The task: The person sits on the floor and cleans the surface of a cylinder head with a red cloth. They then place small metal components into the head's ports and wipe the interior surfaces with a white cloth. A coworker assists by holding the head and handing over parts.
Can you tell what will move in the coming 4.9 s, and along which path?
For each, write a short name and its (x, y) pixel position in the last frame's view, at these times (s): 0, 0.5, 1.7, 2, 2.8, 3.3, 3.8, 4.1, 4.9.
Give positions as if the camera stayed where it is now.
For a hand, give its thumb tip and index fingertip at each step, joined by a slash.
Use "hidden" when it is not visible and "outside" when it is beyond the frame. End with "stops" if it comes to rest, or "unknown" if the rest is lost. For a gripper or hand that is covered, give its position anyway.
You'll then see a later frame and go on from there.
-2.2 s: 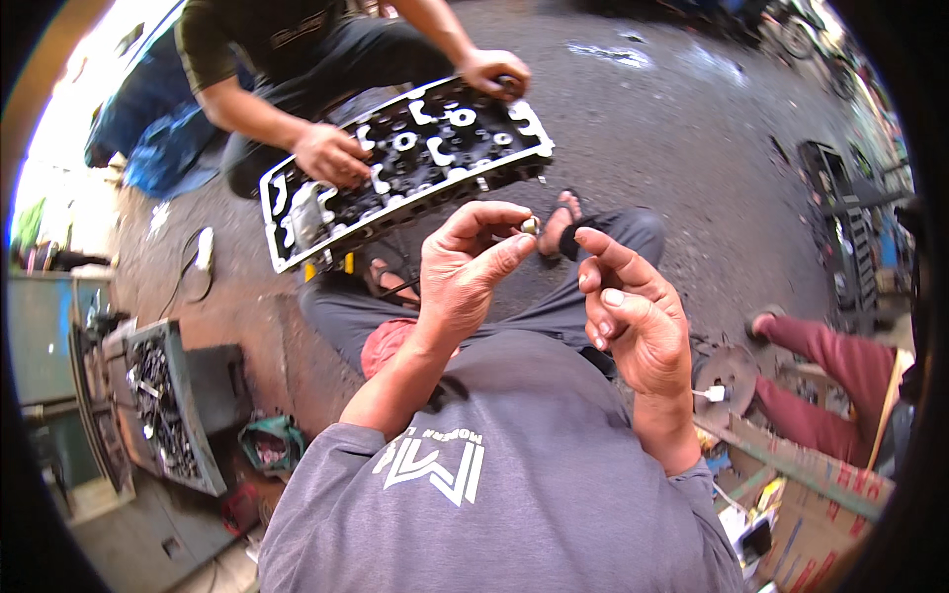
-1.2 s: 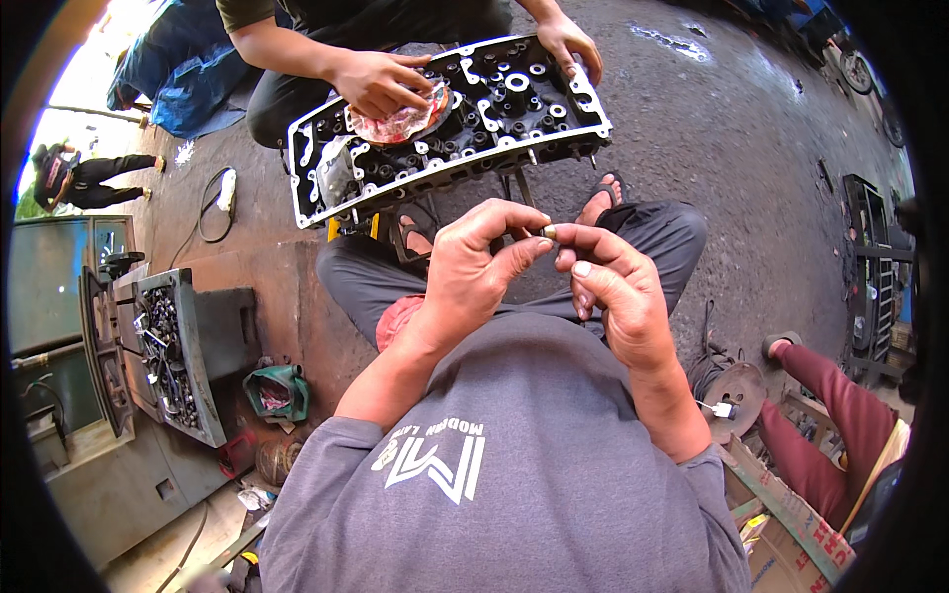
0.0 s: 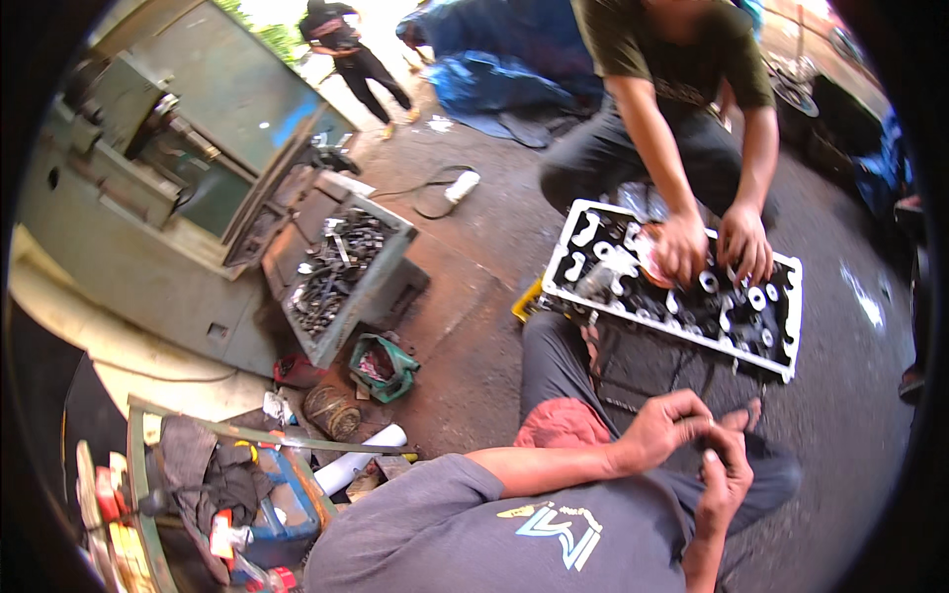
left hand: (709, 424)/(705, 422) (699, 412)/(690, 424) (746, 291)/(747, 284) (740, 293)/(741, 286) (745, 299)/(747, 287) (766, 272)/(760, 258) (575, 374)/(586, 371) (540, 363)/(556, 363) (536, 359)/(550, 361)
right hand: (709, 459)/(711, 429) (701, 446)/(704, 421) (802, 356)/(797, 355) (803, 356)/(798, 355) (798, 355)/(794, 355) (812, 340)/(805, 345) (755, 308)/(759, 321) (759, 312)/(762, 324) (779, 299)/(777, 295)

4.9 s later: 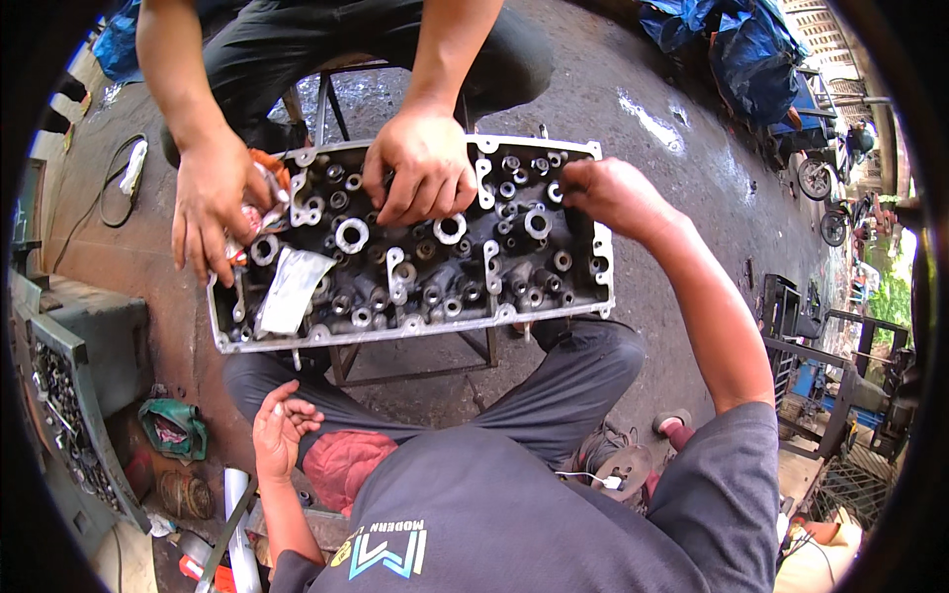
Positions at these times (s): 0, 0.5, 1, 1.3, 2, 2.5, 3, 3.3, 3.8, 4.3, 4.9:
clear plastic bag of seals: (294, 289) (294, 289) (294, 289) (294, 289) (331, 343) (371, 400) (378, 405) (393, 401) (400, 415) (407, 413) (418, 401)
left hand: (275, 403)/(291, 383) (279, 401)/(295, 385) (290, 401)/(305, 381) (309, 298)/(275, 271) (290, 486)/(276, 481) (357, 435)/(361, 424) (369, 422)/(378, 403) (385, 424)/(388, 407) (408, 432)/(403, 407) (411, 420)/(405, 406) (413, 418)/(407, 405)
right hand: (572, 201)/(565, 190) (563, 203)/(559, 204) (572, 205)/(569, 202) (570, 201)/(563, 187) (411, 405)/(391, 380) (397, 403)/(382, 396) (409, 401)/(388, 375) (418, 402)/(410, 377) (420, 402)/(411, 384) (428, 391)/(412, 379) (430, 381)/(420, 371)

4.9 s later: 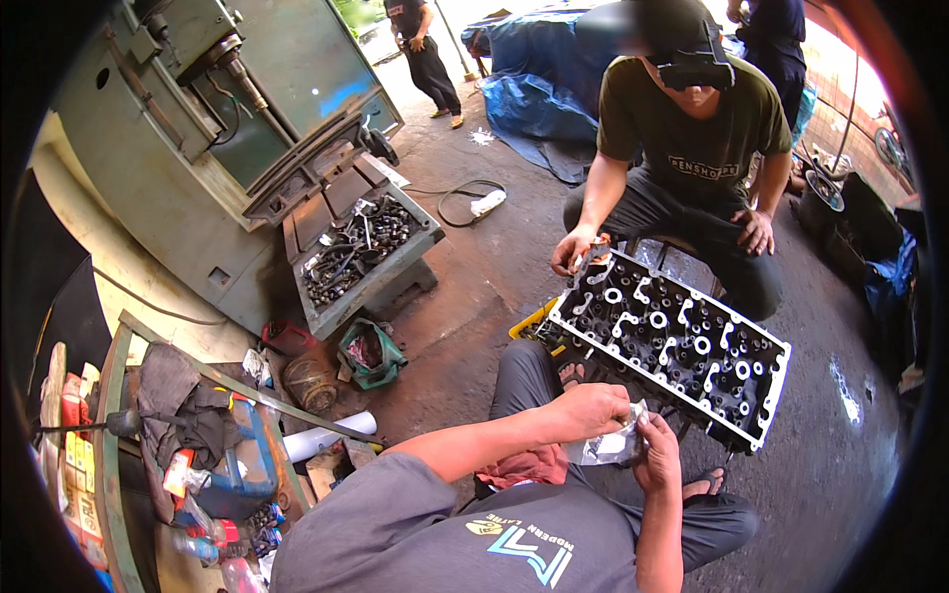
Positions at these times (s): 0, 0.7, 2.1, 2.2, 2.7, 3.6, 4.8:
clear plastic bag of seals: (615, 440) (624, 434) (629, 427) (651, 421) (701, 391) (773, 371) (780, 380)
small metal valve stem seal: hidden hidden hidden hidden hidden (649, 401) (649, 484)
left hand: (619, 430)/(621, 421) (629, 422)/(632, 412) (635, 414)/(636, 407) (662, 404)/(661, 398) (699, 378)/(695, 372) (645, 403)/(647, 397) (660, 461)/(666, 479)
right hand: (641, 420)/(638, 414) (648, 423)/(652, 410) (657, 418)/(656, 408) (681, 407)/(683, 398) (701, 401)/(717, 387) (782, 376)/(780, 372) (672, 481)/(685, 470)

